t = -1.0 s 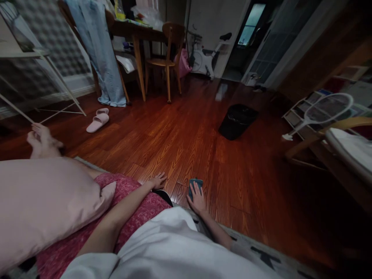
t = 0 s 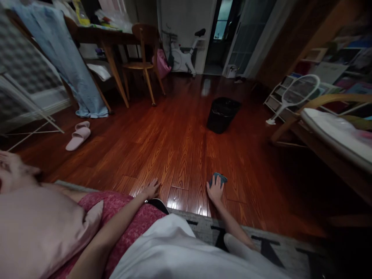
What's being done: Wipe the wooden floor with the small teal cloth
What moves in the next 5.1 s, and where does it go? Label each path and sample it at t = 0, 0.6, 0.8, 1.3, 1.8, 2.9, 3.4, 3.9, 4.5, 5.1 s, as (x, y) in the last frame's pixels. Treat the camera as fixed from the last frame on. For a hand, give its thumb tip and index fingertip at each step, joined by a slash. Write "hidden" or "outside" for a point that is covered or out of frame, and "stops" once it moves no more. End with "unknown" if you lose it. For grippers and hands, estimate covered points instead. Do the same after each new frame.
small teal cloth: (218, 181) (216, 181) (221, 169) (205, 167) (205, 174) (190, 176) (186, 186) (187, 183) (191, 171) (194, 183)
left hand: (157, 195)/(162, 183) (176, 208)/(184, 185) (176, 210)/(184, 185) (175, 209)/(184, 185) (177, 209)/(185, 184) (172, 202)/(179, 188) (171, 201)/(176, 187) (170, 200)/(175, 184) stops
right hand: (208, 183)/(215, 175) (208, 185)/(211, 177) (211, 172)/(216, 166) (197, 172)/(200, 164) (195, 179)/(199, 171) (181, 185)/(185, 175) (178, 195)/(179, 183) (182, 193)/(180, 183) (184, 176)/(186, 167) (189, 191)/(189, 180)

